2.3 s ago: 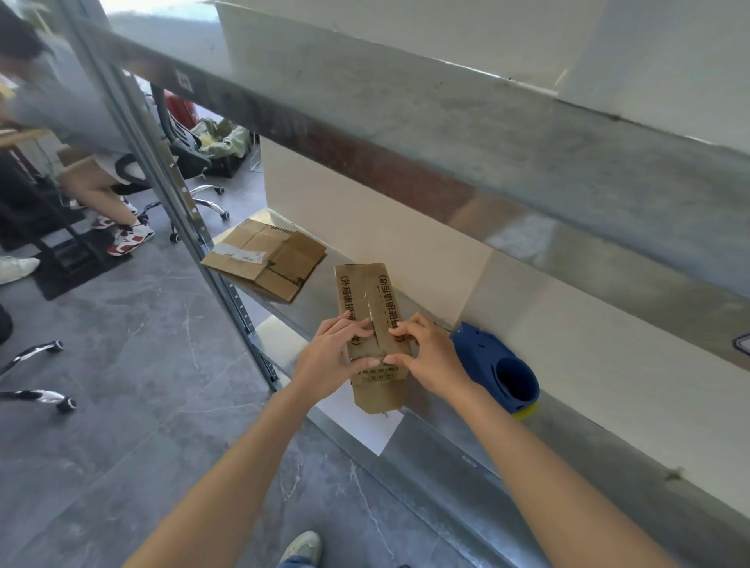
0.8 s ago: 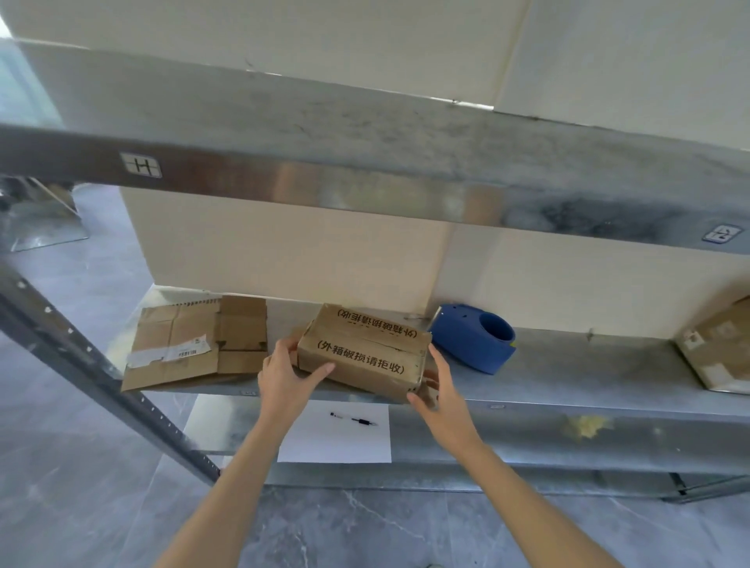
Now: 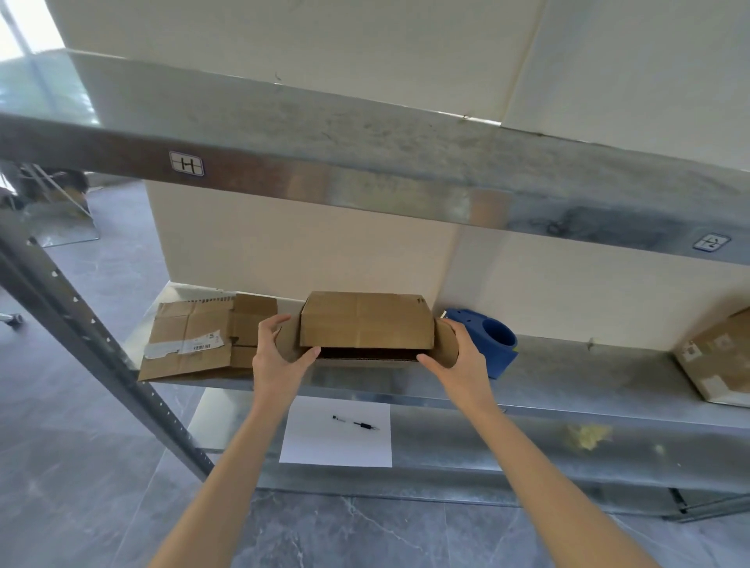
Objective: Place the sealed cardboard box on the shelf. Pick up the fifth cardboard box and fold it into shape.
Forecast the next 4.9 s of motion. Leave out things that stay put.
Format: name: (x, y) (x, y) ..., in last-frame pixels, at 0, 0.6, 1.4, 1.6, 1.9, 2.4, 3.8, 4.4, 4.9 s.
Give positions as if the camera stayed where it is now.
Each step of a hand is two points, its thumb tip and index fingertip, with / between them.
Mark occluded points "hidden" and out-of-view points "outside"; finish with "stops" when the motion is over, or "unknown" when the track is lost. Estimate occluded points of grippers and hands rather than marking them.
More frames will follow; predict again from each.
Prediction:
long cardboard box with printed text: (367, 327) (376, 341) (454, 290) (518, 298) (615, 323) (663, 359) (645, 360) stops
left hand: (318, 349)/(289, 317) (330, 376)/(314, 321) (428, 322)/(395, 261) (484, 328)/(464, 266) (590, 350)/(569, 296) (649, 374)/(625, 330) (409, 331)/(390, 294) (243, 352)/(213, 320) (188, 338)/(161, 311)
right hand: (419, 356)/(435, 322) (435, 309)/(447, 328) (499, 318)/(525, 281) (572, 319)/(585, 298) (677, 345)/(684, 324) (725, 371)/(730, 356) (480, 310)/(485, 278) (322, 320)/(325, 289) (244, 328)/(262, 299)

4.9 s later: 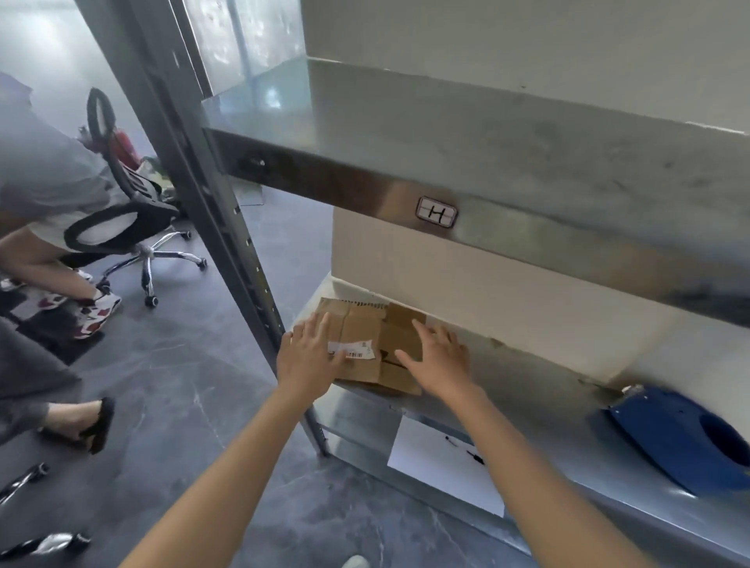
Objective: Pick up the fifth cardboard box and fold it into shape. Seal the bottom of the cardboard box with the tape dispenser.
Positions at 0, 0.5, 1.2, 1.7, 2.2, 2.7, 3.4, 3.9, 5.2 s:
small cardboard box with white label: (364, 343) (369, 343) (501, 367) (534, 390) (530, 385) (537, 381) (538, 389) (541, 389) (560, 394)
left hand: (345, 344)/(325, 310) (352, 337)/(326, 301) (475, 389)/(463, 331) (525, 361)/(508, 345) (514, 374)/(513, 347) (521, 373)/(511, 322) (514, 368)/(526, 337) (515, 375)/(524, 363) (526, 378)/(540, 371)
right hand: (397, 347)/(416, 317) (382, 335)/(423, 315) (521, 411)/(563, 358) (598, 379)/(607, 366) (595, 386)/(590, 360) (587, 385)/(584, 354) (580, 388)/(580, 361) (580, 388)/(573, 369) (668, 441)/(670, 385)

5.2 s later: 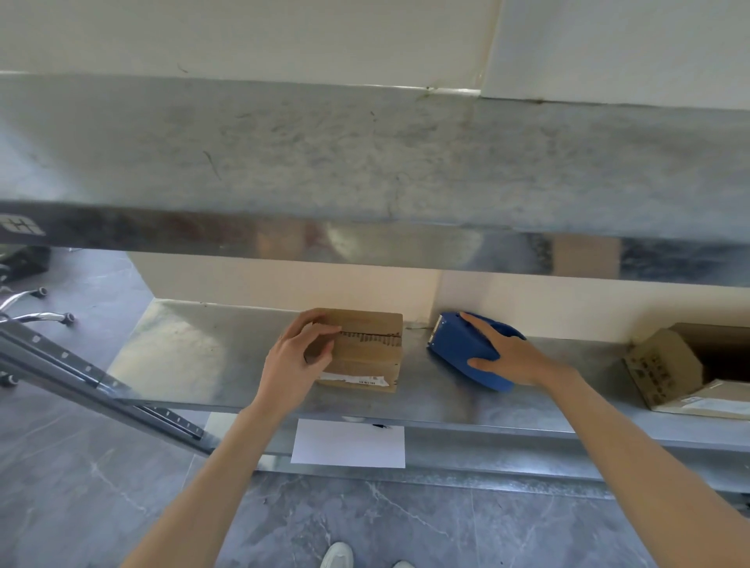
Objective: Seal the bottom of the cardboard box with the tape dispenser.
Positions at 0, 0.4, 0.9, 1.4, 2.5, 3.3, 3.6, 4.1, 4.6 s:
blue tape dispenser: (473, 348) (479, 356) (394, 320) (369, 328) (361, 337) (418, 350) (422, 347) (414, 340) (414, 335)
left hand: (329, 344)/(338, 334) (324, 345)/(336, 329) (320, 336)/(324, 319) (303, 318)/(308, 298) (302, 304)/(323, 286) (302, 336)/(302, 292) (309, 333)/(309, 290) (310, 334)/(305, 294) (302, 323)/(297, 300)
right hand: (468, 358)/(464, 310) (472, 370)/(466, 321) (385, 332)/(378, 279) (362, 344)/(342, 296) (352, 351)/(323, 314) (406, 358)/(380, 316) (403, 349)/(381, 312) (389, 334)/(365, 313) (385, 326)/(366, 307)

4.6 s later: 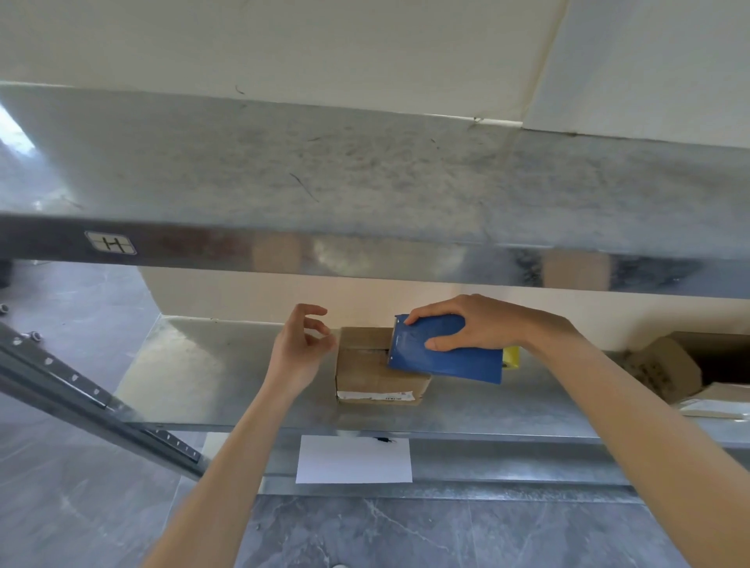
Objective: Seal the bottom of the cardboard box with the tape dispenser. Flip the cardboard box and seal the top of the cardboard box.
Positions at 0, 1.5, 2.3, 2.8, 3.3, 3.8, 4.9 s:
blue tape dispenser: (446, 348) (449, 354) (518, 374) (486, 384) (479, 367) (472, 367) (483, 373)
left hand: (331, 338)/(326, 315) (395, 395)/(377, 317) (386, 396)/(379, 330) (386, 400)/(380, 332) (383, 398)/(375, 328) (384, 399)/(367, 331) (386, 395)/(355, 316)
right hand: (423, 339)/(403, 321) (422, 348)/(407, 320) (499, 374)/(477, 341) (459, 384)/(442, 352) (465, 369)/(469, 330) (466, 367)/(479, 339) (387, 354)/(413, 316)

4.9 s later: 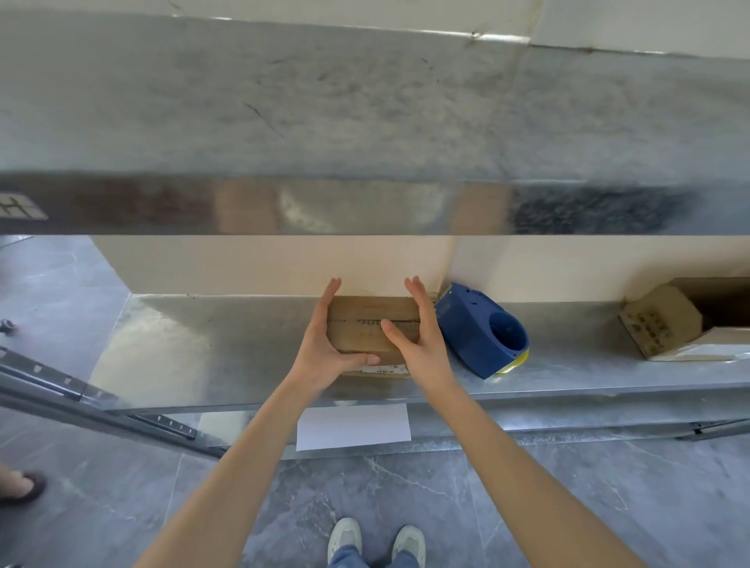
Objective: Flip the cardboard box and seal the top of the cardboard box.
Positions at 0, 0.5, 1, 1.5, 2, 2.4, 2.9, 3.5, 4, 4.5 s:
blue tape dispenser: (483, 331) (483, 331) (483, 331) (472, 333) (483, 327) (480, 324) (504, 330) (488, 362) (482, 372) (477, 380)
left hand: (382, 363)/(344, 283) (350, 339)/(323, 295) (351, 335)/(321, 293) (331, 326)/(309, 293) (318, 344)/(295, 312) (329, 349)/(316, 316) (403, 315)/(408, 267) (392, 332)/(403, 332) (318, 365)/(322, 369) (341, 374)/(325, 376)
right hand: (381, 320)/(406, 278) (400, 320)/(404, 305) (367, 329)/(373, 304) (462, 339)/(470, 297) (467, 340)/(459, 285) (472, 335)/(460, 281) (491, 351)/(482, 294) (477, 383)/(460, 324) (477, 376)/(446, 330) (468, 391)/(428, 347)

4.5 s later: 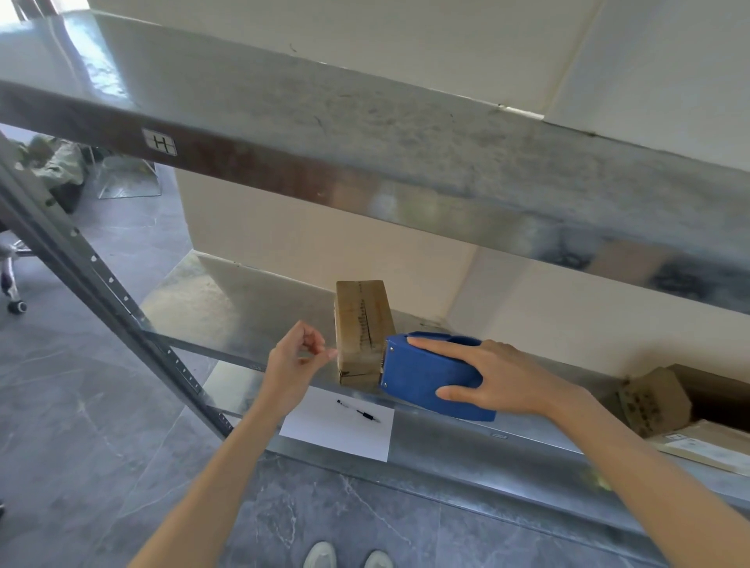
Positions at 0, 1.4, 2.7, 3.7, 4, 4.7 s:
blue tape dispenser: (438, 375) (436, 357) (441, 358) (442, 364) (423, 368) (469, 367)
left hand: (333, 352)/(319, 349) (345, 340)/(353, 327) (357, 346)/(359, 316) (378, 365)/(372, 328) (350, 365)/(359, 328) (353, 360)/(358, 328)
right hand: (432, 389)/(406, 338) (438, 374)/(417, 324) (444, 375)/(422, 327) (438, 374)/(417, 328) (418, 377)/(390, 344) (462, 372)/(437, 339)

